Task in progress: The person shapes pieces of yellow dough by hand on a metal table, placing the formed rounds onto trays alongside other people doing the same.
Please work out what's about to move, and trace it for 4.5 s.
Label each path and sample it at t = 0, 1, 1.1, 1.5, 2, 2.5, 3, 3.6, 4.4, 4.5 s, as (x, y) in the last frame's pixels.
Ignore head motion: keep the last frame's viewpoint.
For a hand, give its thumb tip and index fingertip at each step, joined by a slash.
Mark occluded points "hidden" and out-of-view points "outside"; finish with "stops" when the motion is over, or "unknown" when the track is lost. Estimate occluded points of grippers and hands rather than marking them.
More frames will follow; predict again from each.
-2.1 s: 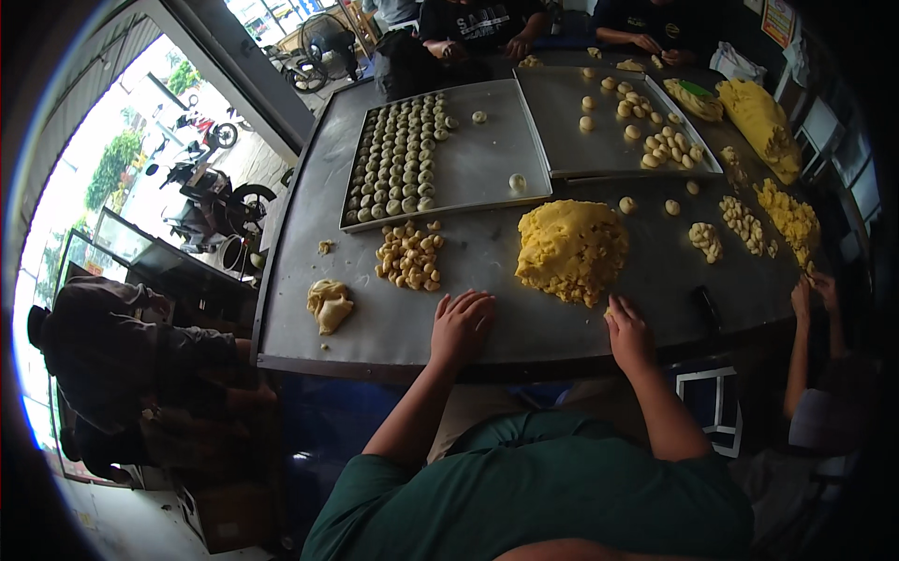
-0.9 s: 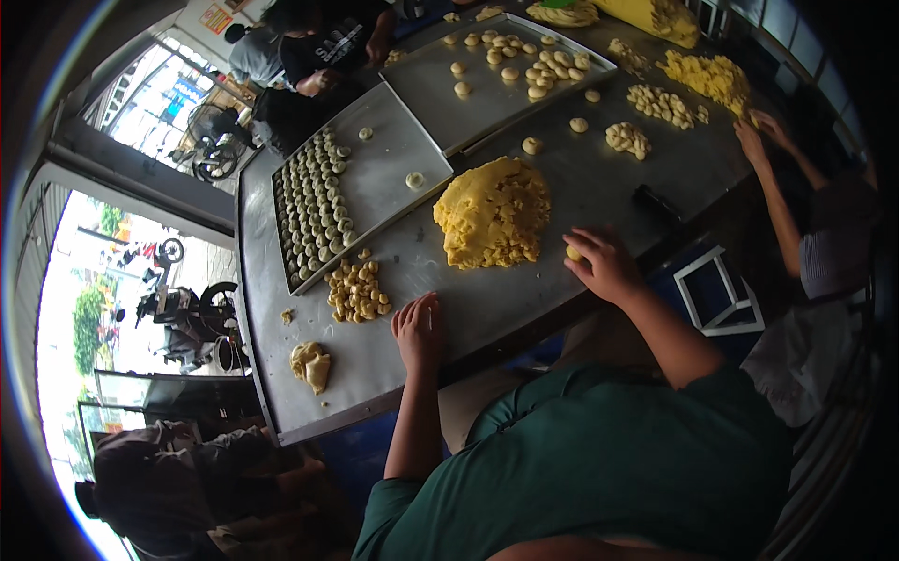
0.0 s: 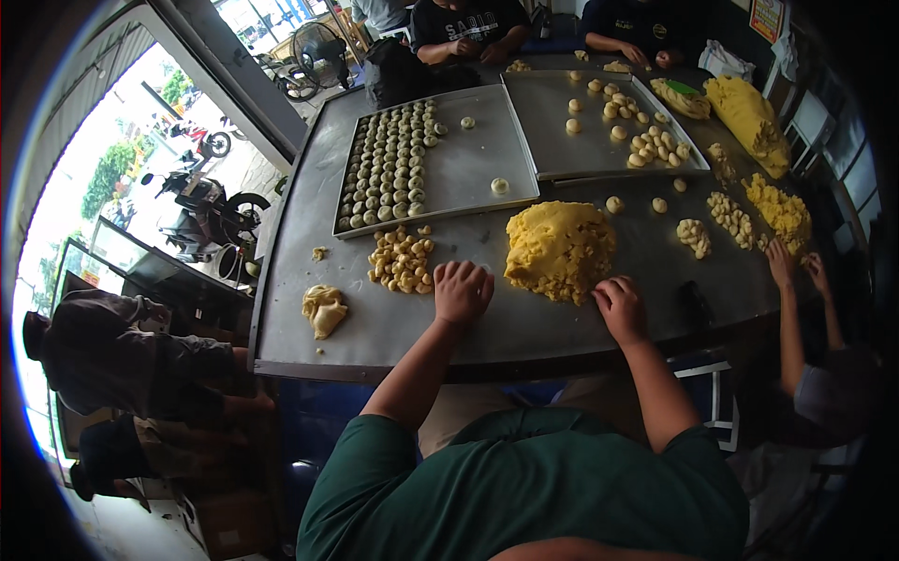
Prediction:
pale dough round: hidden (445, 311) (444, 313) (497, 307) (512, 342) hidden hidden hidden (511, 292) (512, 294)
left hand: (489, 271)/(481, 275) (434, 307)/(429, 306) (438, 309)/(433, 306) (472, 304)/(490, 301) (524, 346)/(520, 331) (526, 361)/(521, 335) (527, 343)/(523, 319) (532, 321)/(522, 302) (500, 278)/(488, 243) (500, 278)/(482, 239)
right hand: (601, 296)/(601, 283) (601, 302)/(597, 288) (603, 304)/(597, 288) (627, 318)/(631, 298) (527, 350)/(527, 336) (527, 357)/(518, 349) (525, 334)/(518, 329) (520, 321)/(527, 282) (520, 300)/(516, 287) (520, 299)/(516, 288)

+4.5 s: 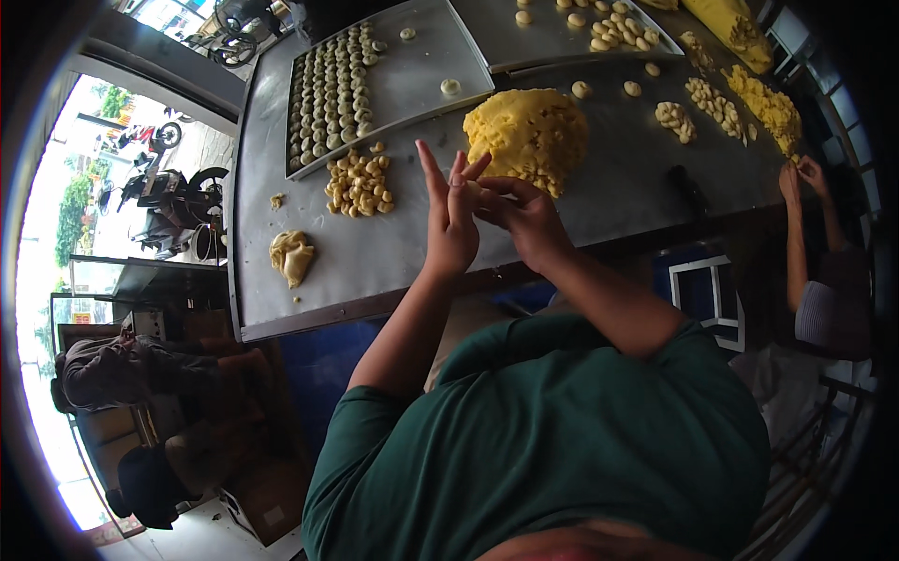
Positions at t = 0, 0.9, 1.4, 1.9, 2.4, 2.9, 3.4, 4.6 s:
left hand: (454, 178)/(429, 141) (443, 214)/(412, 177) (455, 213)/(446, 177) (450, 217)/(449, 185) (451, 216)/(451, 189) (451, 216)/(452, 188) (450, 215)/(453, 191) (440, 210)/(441, 187)
right hand: (484, 198)/(478, 187) (581, 161)/(578, 149) (565, 179)/(567, 164) (567, 197)/(563, 184) (568, 181)/(564, 162) (587, 203)/(584, 183) (576, 179)/(571, 174) (586, 173)/(585, 156)

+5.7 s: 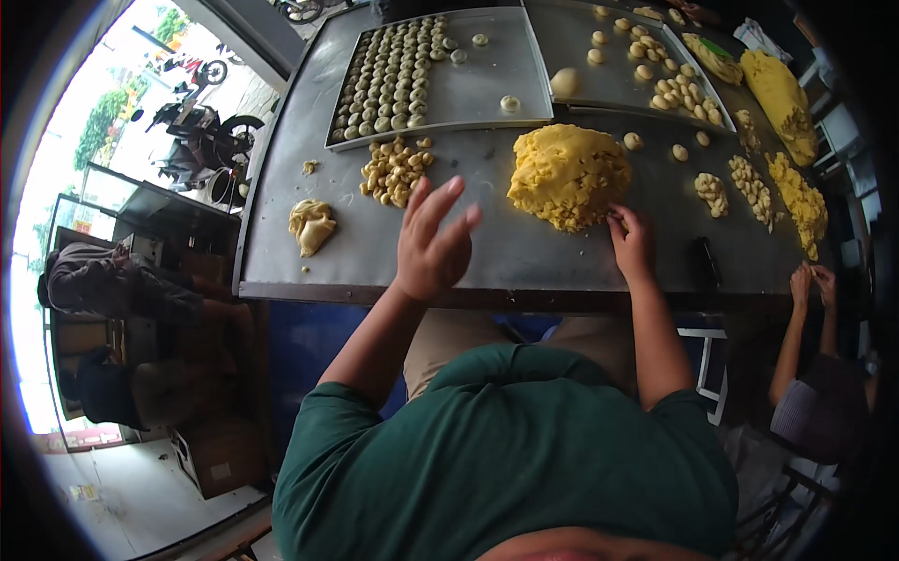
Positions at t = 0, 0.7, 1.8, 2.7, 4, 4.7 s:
pale dough round: (566, 83) (644, 73) stops
small yellow filling lump: hidden (622, 221) hidden hidden hidden (606, 251)
left hand: (464, 210)/(475, 190) (398, 163)/(390, 153) (466, 230)/(458, 218) (456, 223)/(450, 217) (441, 185)/(434, 189) (415, 227)/(411, 222)
right hand: (610, 221)/(615, 205) (632, 209)/(636, 199) (595, 233)/(595, 212) (590, 241)/(587, 227) (606, 227)/(604, 209) (597, 258)/(607, 238)

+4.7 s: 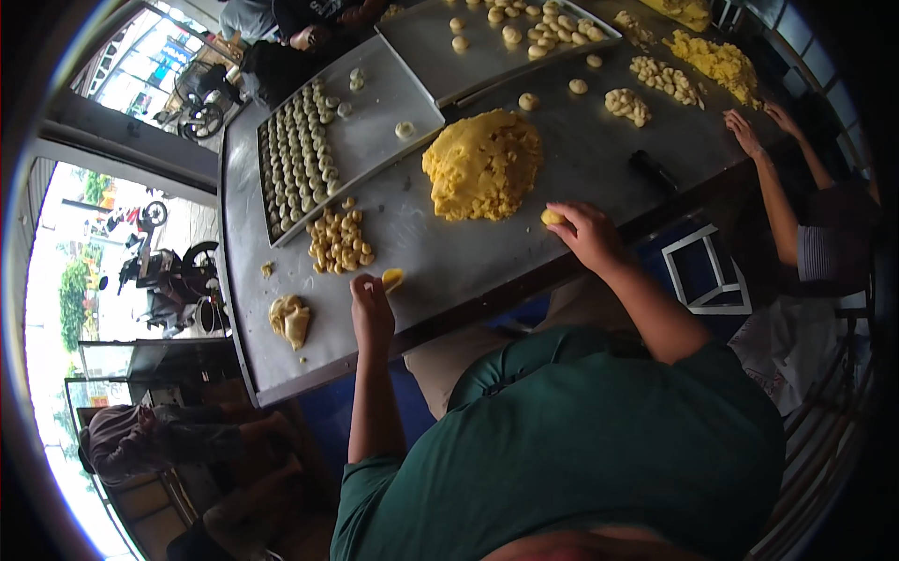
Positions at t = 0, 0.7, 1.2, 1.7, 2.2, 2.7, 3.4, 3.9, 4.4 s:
pale dough round: (392, 279) (457, 266) (459, 276) (452, 259) (453, 260) (455, 260) (431, 240) (423, 271) (418, 295)
left hand: (376, 281)/(372, 278) (482, 287)/(465, 261) (488, 297)/(465, 263) (489, 287)/(465, 259) (473, 271)/(452, 248) (468, 259)/(456, 249) (410, 228)/(386, 196) (427, 271)/(407, 238) (423, 297)/(412, 281)
right hand: (548, 228)/(547, 206) (472, 279)/(457, 262) (478, 280)/(461, 274) (467, 275)/(457, 267) (461, 269)/(457, 257) (453, 260)/(443, 203) (442, 240)/(435, 232) (495, 228)/(495, 210) (506, 215)/(507, 204)

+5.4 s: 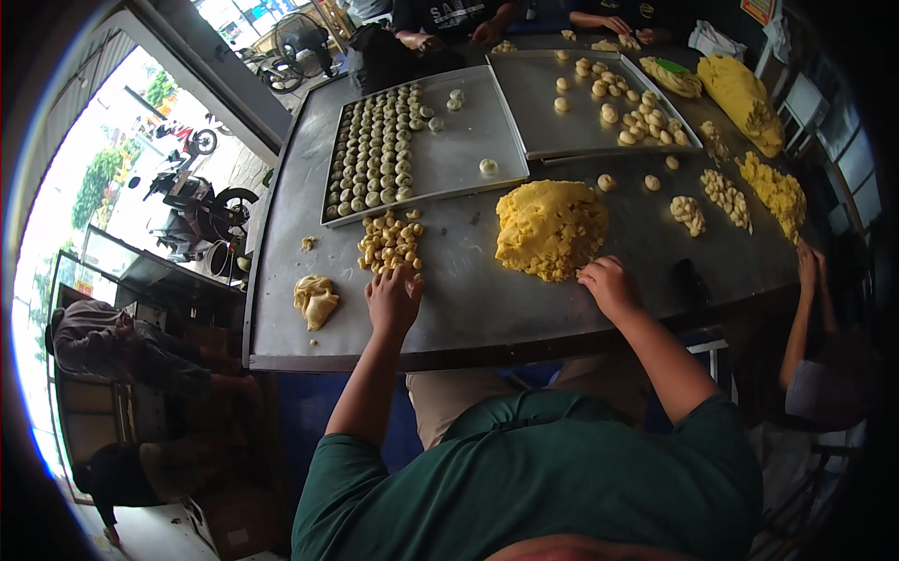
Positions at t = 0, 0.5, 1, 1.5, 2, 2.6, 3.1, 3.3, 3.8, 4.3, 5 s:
pale dough round: hidden hidden hidden hidden hidden hidden (457, 300) (457, 300) (457, 300) (457, 299) (503, 319)
small yellow filling lump: hidden hidden (585, 288) hidden hidden hidden (616, 270) (618, 274) (622, 284) (627, 294) hidden
left hand: (416, 283)/(408, 276) (473, 294)/(473, 283) (467, 296)/(461, 288) (468, 289)/(466, 281) (477, 294)/(472, 285) (467, 291)/(463, 285) (460, 272)/(452, 276) (491, 249)/(480, 253) (467, 253)/(457, 257) (452, 296)/(443, 291) (518, 350)/(508, 320)
right hand: (586, 273)/(582, 255) (588, 264)/(587, 257) (588, 292)/(588, 275) (600, 265)/(599, 248) (595, 266)/(594, 247) (596, 267)/(591, 252) (604, 272)/(612, 249) (604, 263)/(615, 245) (611, 259)/(605, 240) (625, 301)/(633, 278) (515, 331)/(507, 321)

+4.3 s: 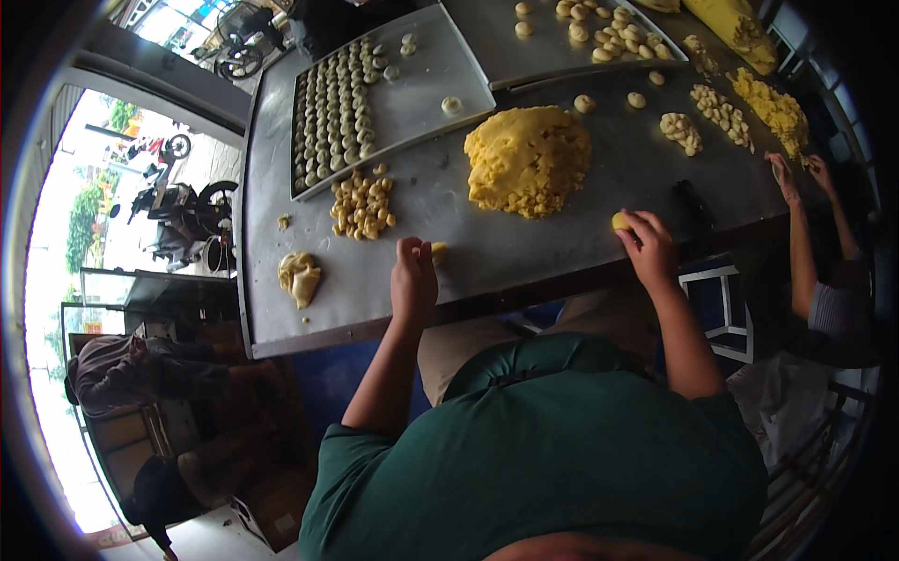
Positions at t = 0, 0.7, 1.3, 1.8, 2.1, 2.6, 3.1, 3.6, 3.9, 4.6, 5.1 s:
pale dough round: (438, 250) (483, 268) (482, 249) (481, 241) (480, 235) (478, 226) (459, 253) (442, 278) (432, 292) (400, 94) (384, 105)
left hand: (432, 247)/(423, 244) (507, 296)/(492, 265) (504, 264)/(488, 244) (509, 258)/(493, 233) (510, 254)/(495, 239) (471, 212)/(460, 171) (454, 208)/(452, 187) (451, 246)/(446, 229) (439, 292)/(432, 267) (406, 210)/(397, 204) (425, 242)/(421, 233)
right hand: (619, 229)/(625, 204) (498, 278)/(487, 268) (503, 253)/(493, 241) (505, 251)/(496, 243) (497, 246)/(492, 208) (497, 218)/(480, 221) (485, 246)/(483, 225) (561, 200)/(566, 182) (560, 205)/(563, 191) (578, 169)/(578, 161) (542, 202)/(544, 201)

